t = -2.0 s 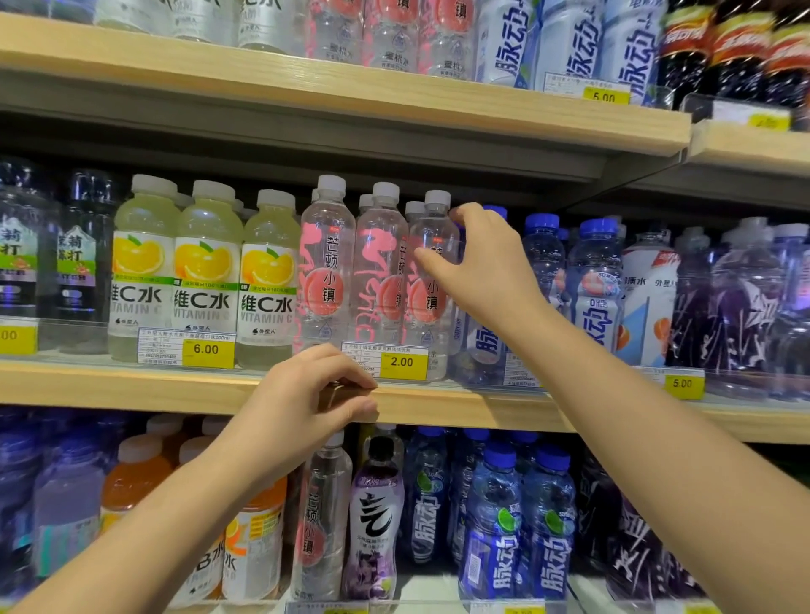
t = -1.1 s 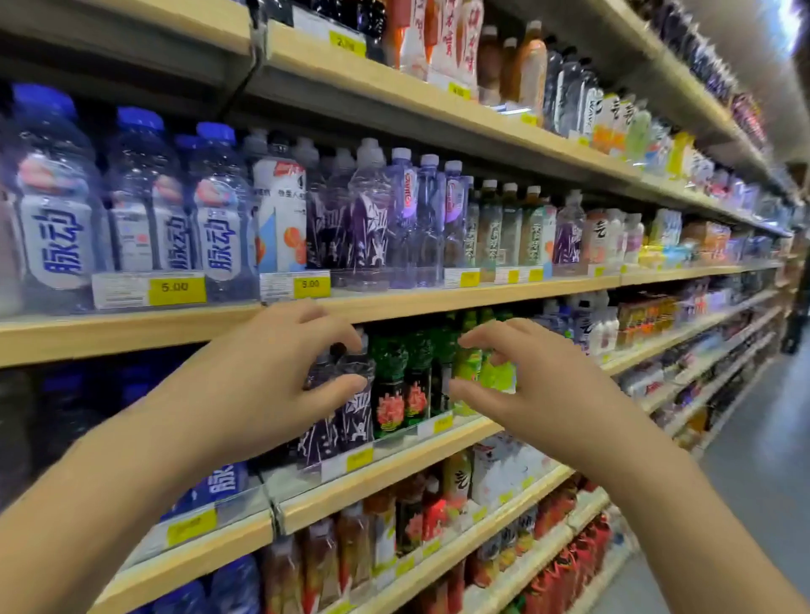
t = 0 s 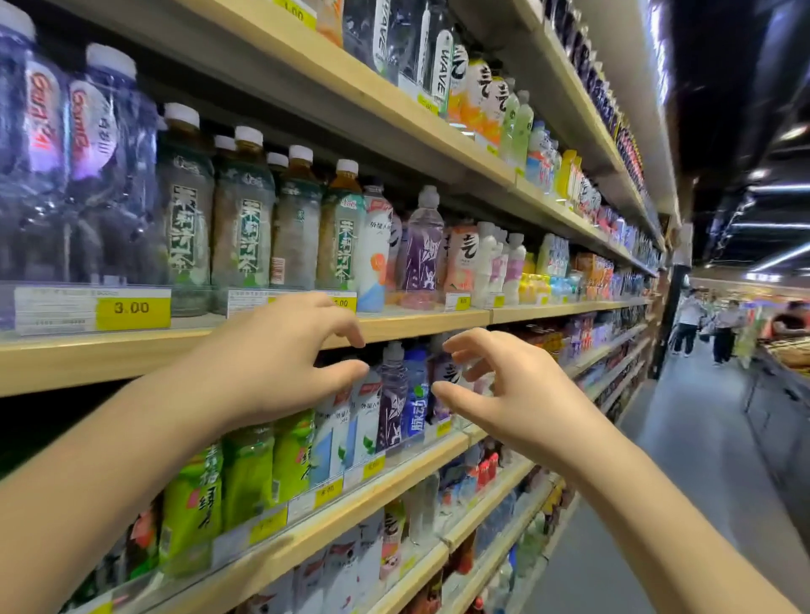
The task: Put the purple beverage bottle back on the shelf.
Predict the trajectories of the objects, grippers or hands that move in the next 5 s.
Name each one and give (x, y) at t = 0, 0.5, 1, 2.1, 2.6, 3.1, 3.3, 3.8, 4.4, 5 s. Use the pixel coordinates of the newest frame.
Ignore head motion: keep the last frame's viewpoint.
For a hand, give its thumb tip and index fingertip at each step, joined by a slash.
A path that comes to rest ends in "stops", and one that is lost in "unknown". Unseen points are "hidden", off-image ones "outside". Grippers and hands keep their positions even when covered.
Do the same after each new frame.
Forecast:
purple sports drink bottle with grey cap: (423, 251) (423, 251) (423, 251) (429, 252) (430, 248) (450, 215) (439, 214) (331, 218) (67, 165) outside
left hand: (373, 364)/(366, 344) (420, 336)/(408, 323) (410, 326)/(412, 316) (410, 326)/(414, 315) (408, 324)/(412, 316) (371, 334)/(366, 319) (305, 345)/(303, 325) (136, 364)/(158, 354) outside unknown
right hand: (432, 382)/(440, 340) (431, 338)/(429, 319) (444, 285)/(439, 271) (429, 261)/(423, 258) (430, 262)/(423, 254) (447, 235)/(441, 224) (441, 231)/(428, 222) (329, 225)/(321, 230) (36, 176)/(59, 202) unknown

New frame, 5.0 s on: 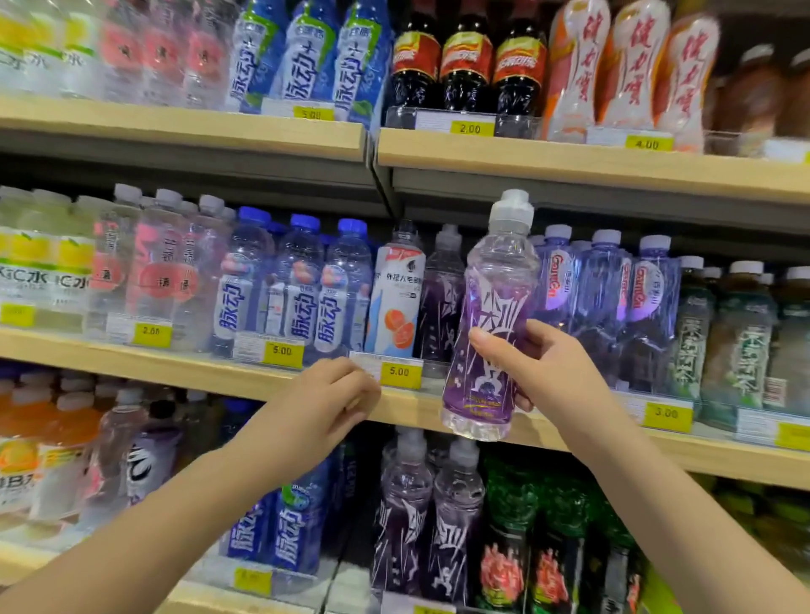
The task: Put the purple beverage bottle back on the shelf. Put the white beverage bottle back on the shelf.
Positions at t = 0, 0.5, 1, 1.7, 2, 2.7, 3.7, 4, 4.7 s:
purple sports drink bottle with grey cap: (494, 319) (473, 288) (467, 279) (466, 261) (457, 263) (444, 297) (444, 304) (442, 304) (445, 311)
left hand: (366, 410)/(376, 402) (368, 406)/(374, 387) (362, 407)/(371, 386) (361, 407)/(371, 386) (362, 406)/(371, 386) (365, 405)/(372, 384) (362, 408)/(369, 387) (362, 407)/(370, 386) (351, 401)/(365, 385)
right hand: (477, 330)/(486, 336) (455, 292)/(480, 280) (452, 279)/(470, 272) (443, 282)/(472, 258) (437, 281)/(462, 261) (429, 307)/(455, 299) (430, 314)/(468, 324) (432, 311)/(474, 322) (388, 246)/(413, 222)

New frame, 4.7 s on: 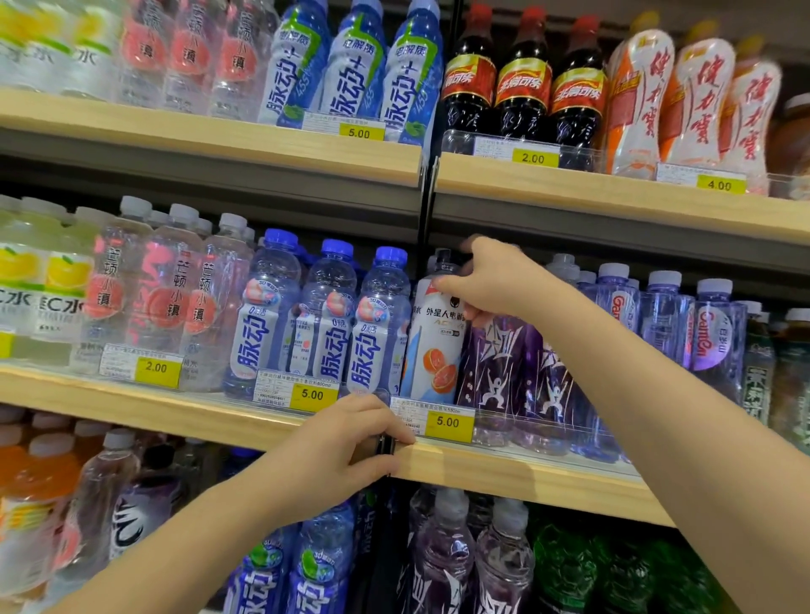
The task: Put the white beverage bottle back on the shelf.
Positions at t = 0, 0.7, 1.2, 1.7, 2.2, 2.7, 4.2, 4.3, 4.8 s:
white grapefruit drink bottle with black cap: (437, 338) (436, 338) (437, 333) (499, 306) (667, 398) outside outside outside outside
left hand: (401, 460)/(416, 441) (400, 463)/(410, 444) (402, 467)/(410, 443) (414, 458)/(420, 439) (484, 480)/(487, 463) (705, 522)/(711, 501) outside outside outside
right hand: (434, 278)/(457, 252) (415, 290)/(455, 249) (410, 311)/(448, 259) (496, 251)/(521, 229) (660, 331)/(693, 303) outside outside outside outside

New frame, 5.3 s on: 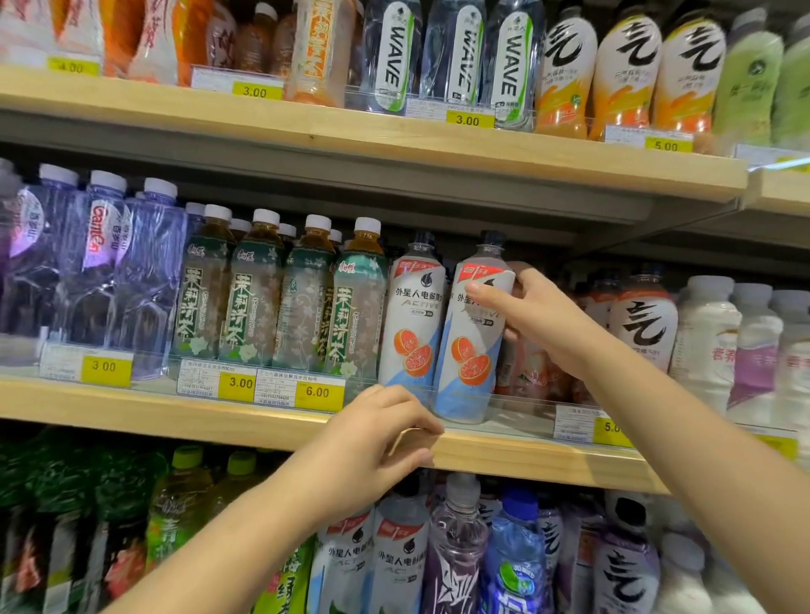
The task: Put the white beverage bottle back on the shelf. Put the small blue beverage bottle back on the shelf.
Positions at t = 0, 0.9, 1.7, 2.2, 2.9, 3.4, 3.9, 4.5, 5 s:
small blue bottle with lime label: (514, 563) (514, 563) (514, 563) (514, 563) (514, 563) (514, 563) (514, 563) (513, 579) (521, 585)
left hand: (435, 454)/(444, 432) (434, 452)/(444, 432) (435, 453)/(445, 430) (435, 451)/(442, 431) outside/(443, 588) outside outside outside outside
right hand: (465, 281)/(484, 277) (461, 289)/(477, 269) (457, 295)/(480, 279) (466, 313)/(503, 262) outside/(503, 578) outside outside/(545, 567) (501, 592)/(536, 577) (507, 613)/(545, 588)

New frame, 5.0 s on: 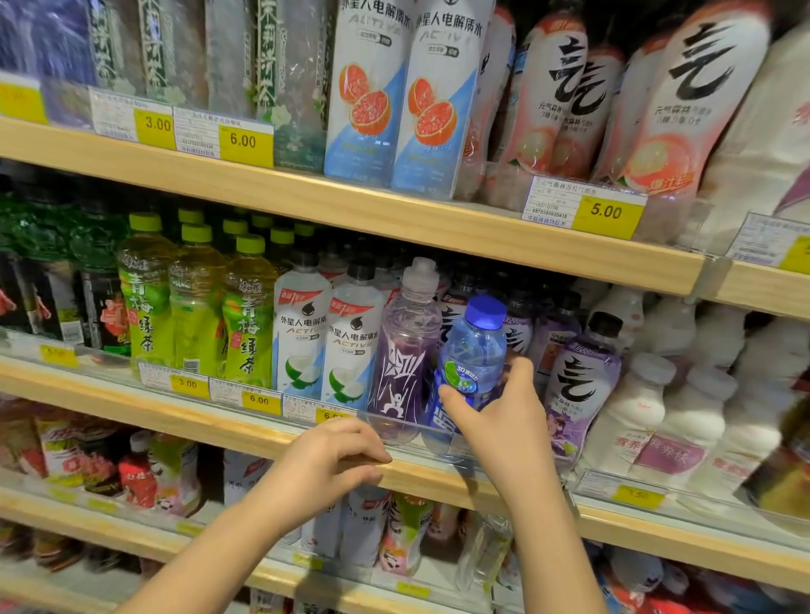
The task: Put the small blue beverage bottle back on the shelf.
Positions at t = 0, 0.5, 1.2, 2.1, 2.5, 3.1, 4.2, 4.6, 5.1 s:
small blue bottle with lime label: (467, 373) (473, 382) (352, 358) outside outside outside outside outside outside
left hand: (382, 476)/(392, 461) (382, 474)/(391, 460) (231, 446)/(255, 424) outside/(31, 359) outside outside outside outside outside
right hand: (444, 389)/(488, 377) (440, 396)/(483, 356) (318, 379)/(367, 338) outside/(24, 274) outside outside outside outside outside

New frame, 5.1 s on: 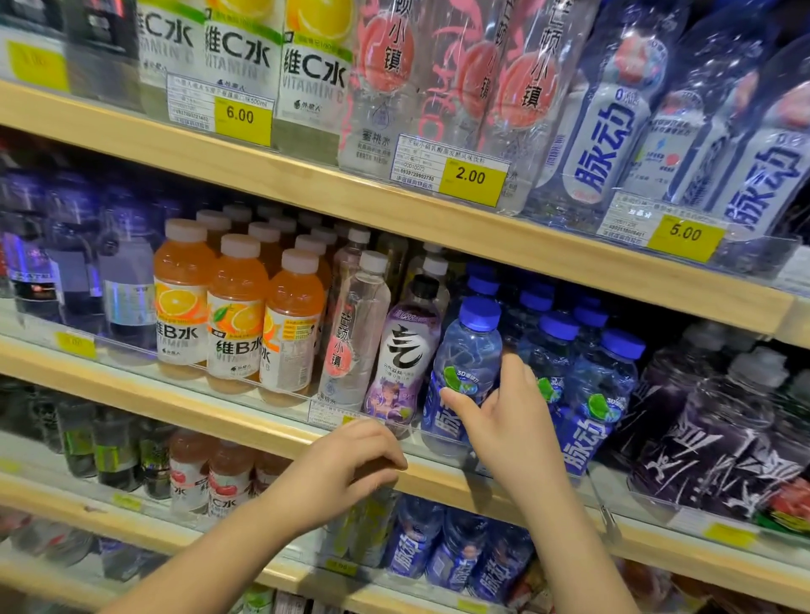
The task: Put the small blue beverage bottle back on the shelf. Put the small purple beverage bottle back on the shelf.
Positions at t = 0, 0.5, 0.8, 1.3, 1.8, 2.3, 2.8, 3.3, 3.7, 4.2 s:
small purple and white bottle with black cap: (405, 354) (405, 354) (405, 354) (405, 354) (404, 344) (399, 366) (444, 366) (643, 471) outside outside
left hand: (400, 476)/(408, 465) (402, 474)/(408, 463) (401, 475)/(408, 464) (379, 476)/(403, 465) (353, 463)/(363, 452) (350, 465)/(360, 458) (372, 472)/(378, 460) (530, 479)/(529, 458) outside outside
right hand: (443, 389)/(483, 388) (448, 377)/(497, 344) (449, 379)/(496, 349) (447, 354)/(487, 316) (381, 331)/(431, 336) (373, 364)/(409, 339) (435, 354)/(468, 328) (661, 448)/(681, 401) outside outside

